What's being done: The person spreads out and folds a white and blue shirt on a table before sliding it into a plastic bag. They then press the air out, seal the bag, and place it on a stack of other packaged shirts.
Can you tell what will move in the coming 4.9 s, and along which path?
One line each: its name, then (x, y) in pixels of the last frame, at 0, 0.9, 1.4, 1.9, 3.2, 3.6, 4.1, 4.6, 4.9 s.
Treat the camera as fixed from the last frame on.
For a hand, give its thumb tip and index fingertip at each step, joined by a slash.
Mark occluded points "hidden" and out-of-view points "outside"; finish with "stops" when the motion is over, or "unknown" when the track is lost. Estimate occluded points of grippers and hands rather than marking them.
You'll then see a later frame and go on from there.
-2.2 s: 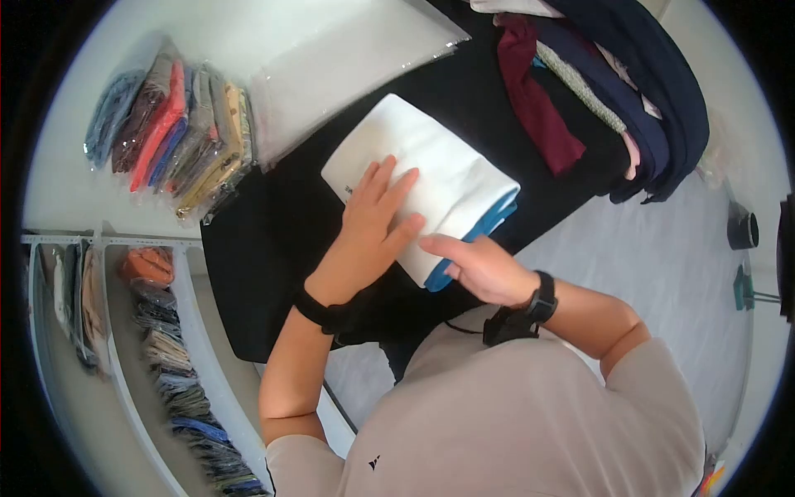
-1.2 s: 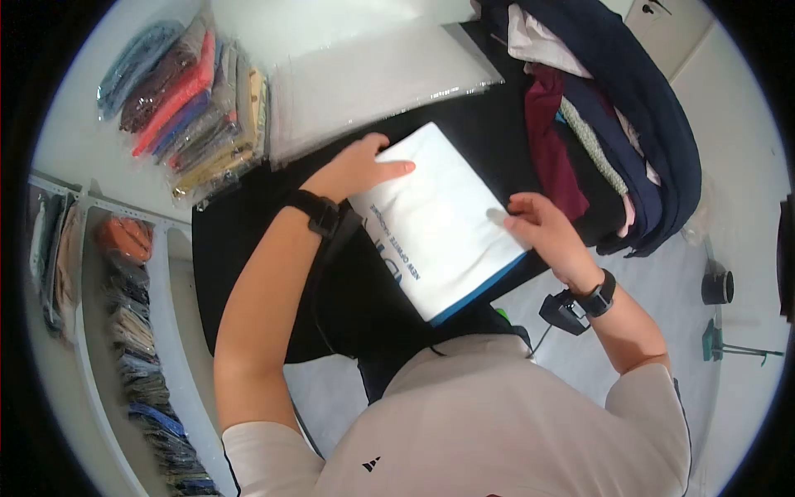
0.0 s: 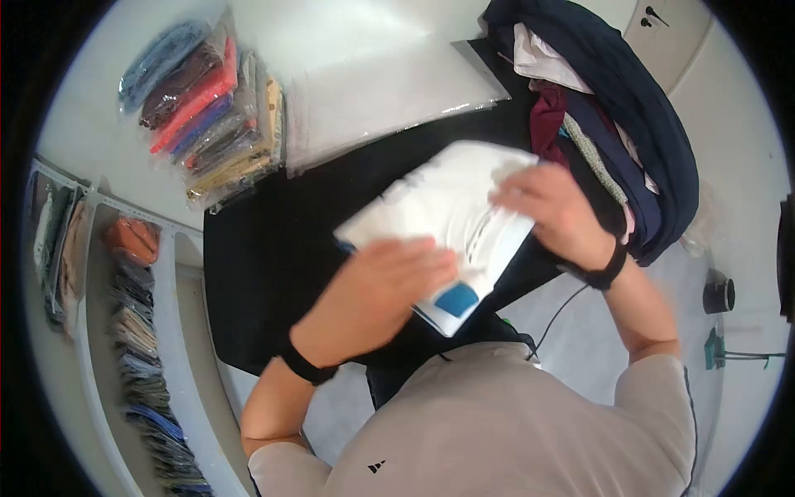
white and blue shirt: (441, 226) (457, 249) (450, 245) (488, 217) hidden (614, 197) (630, 221) (600, 229) (536, 278)
clear plastic bag: hidden hidden hidden hidden (393, 84) (406, 113) (454, 178) (426, 195) (419, 205)
left hand: (409, 303)/(449, 272) (423, 238)/(418, 221) (418, 250)/(431, 225) (330, 158)/(326, 143) (336, 155)/(338, 134) (418, 199)/(406, 206) (428, 275)/(417, 239) (441, 294)/(434, 259) (425, 271)/(423, 239)
right hand: (528, 214)/(502, 202) (519, 257)/(501, 252) (497, 240)/(464, 227) (526, 242)/(500, 219) unknown

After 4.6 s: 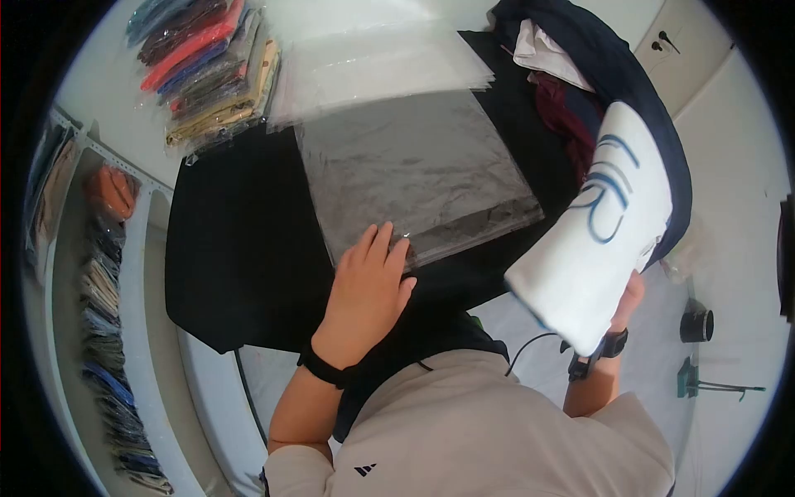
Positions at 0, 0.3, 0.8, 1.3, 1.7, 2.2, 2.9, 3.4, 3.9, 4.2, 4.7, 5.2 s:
white and blue shirt: (596, 236) (521, 285) (498, 256) (478, 233) (451, 230) (455, 236) (383, 153) (402, 154) (384, 126) (378, 131) (374, 142) (390, 134)
clear plastic bag: (410, 168) (400, 174) (392, 164) (386, 168) (393, 185) (407, 190) (411, 192) (429, 200) (418, 190) (413, 193) (405, 221) (422, 212)
left hand: (410, 282)/(407, 241) (396, 252)/(398, 215) (403, 256)/(422, 209) (424, 289)/(445, 250) (475, 326)/(484, 297) (486, 316)/(491, 285) (466, 328)/(466, 303) (453, 331)/(452, 303) (450, 331)/(451, 301) (446, 333)/(449, 303) (322, 320)/(330, 326) (327, 232)/(332, 251)
right hand: (623, 270)/(599, 238) (559, 319)/(542, 274) (535, 262)/(513, 231) (496, 238)/(480, 208) (482, 230)/(462, 204) (487, 233)/(460, 206) (406, 155)/(391, 141) (419, 156)/(404, 142) (394, 127)/(379, 120) (384, 125)/(372, 128) (557, 262)/(545, 269) (521, 189)/(517, 177)

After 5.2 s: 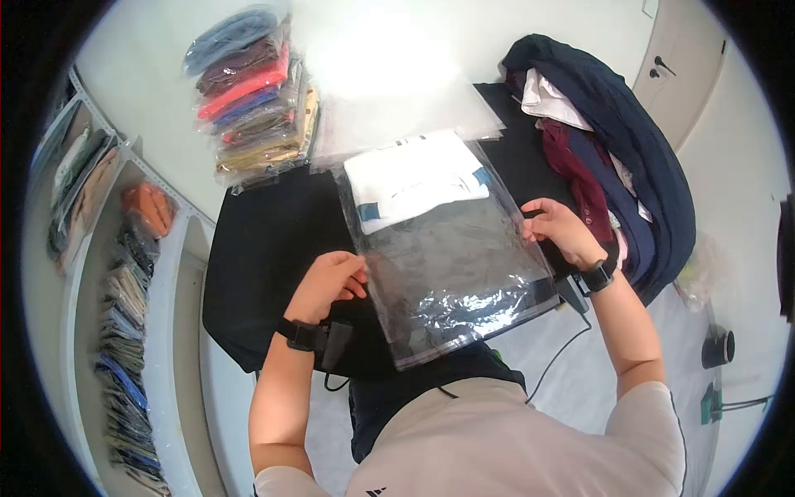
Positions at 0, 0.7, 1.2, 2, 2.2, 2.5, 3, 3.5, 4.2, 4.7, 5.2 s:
white and blue shirt: (415, 178) (419, 215) (421, 217) (419, 225) (416, 218) stops
clear plastic bag: (441, 242) (434, 280) (429, 261) (417, 212) (417, 205) (409, 207) stops
left hand: (361, 256)/(364, 273) (349, 316)/(351, 281) (336, 266)/(352, 277) (336, 237)/(345, 256) (337, 236)/(346, 257) (347, 230)/(332, 201) (398, 257)/(397, 204) (398, 257)/(399, 208) (397, 249)/(405, 197) (397, 250)/(406, 207) (393, 233)/(401, 203)
right hand: (526, 222)/(523, 213) (528, 274)/(522, 241) (521, 238)/(514, 245) (528, 205)/(527, 214) (455, 237)/(456, 203) (413, 234)/(413, 196) (434, 236)/(422, 195) (435, 238)/(422, 200) (433, 217)/(418, 185) (435, 222)/(417, 193) (450, 209)/(422, 187)

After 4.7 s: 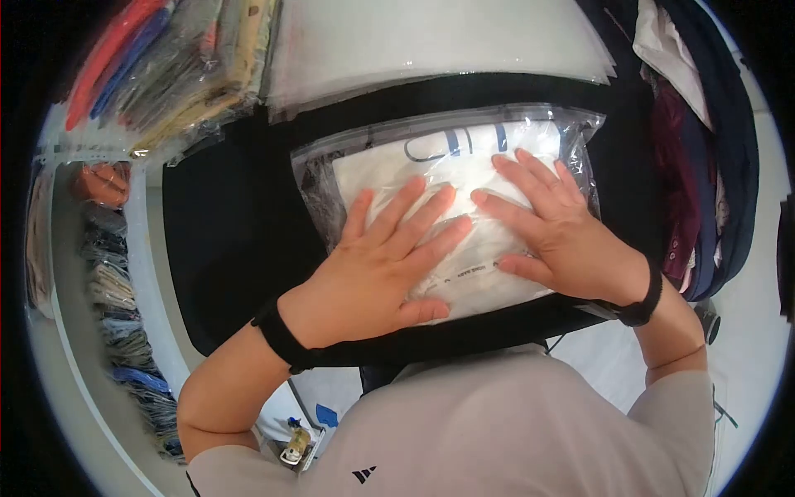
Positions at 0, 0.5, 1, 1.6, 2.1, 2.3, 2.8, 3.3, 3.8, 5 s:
white and blue shirt: (453, 217) (453, 217) (466, 222) (496, 206) (456, 155) (443, 146) (441, 215) (444, 209) (429, 209) hidden
clear plastic bag: (451, 210) (451, 210) (469, 230) (503, 217) (466, 160) (447, 150) (447, 231) (443, 224) (417, 247) hidden
left hand: (442, 312)/(457, 227) (438, 294)/(450, 221) (373, 367)/(382, 305) (320, 288)/(334, 262) (276, 246)/(294, 164) (320, 263)/(317, 208) (325, 268)/(324, 274) (307, 257)/(341, 256) (249, 357)/(286, 294) unknown
right hand: (506, 261)/(480, 201) (532, 239)/(495, 199) (627, 250)/(585, 218) (625, 249)/(611, 197) (578, 177)/(565, 139) (576, 164)/(569, 162) (586, 224)/(570, 233) (574, 257)/(563, 238) (679, 269)/(665, 173) unknown

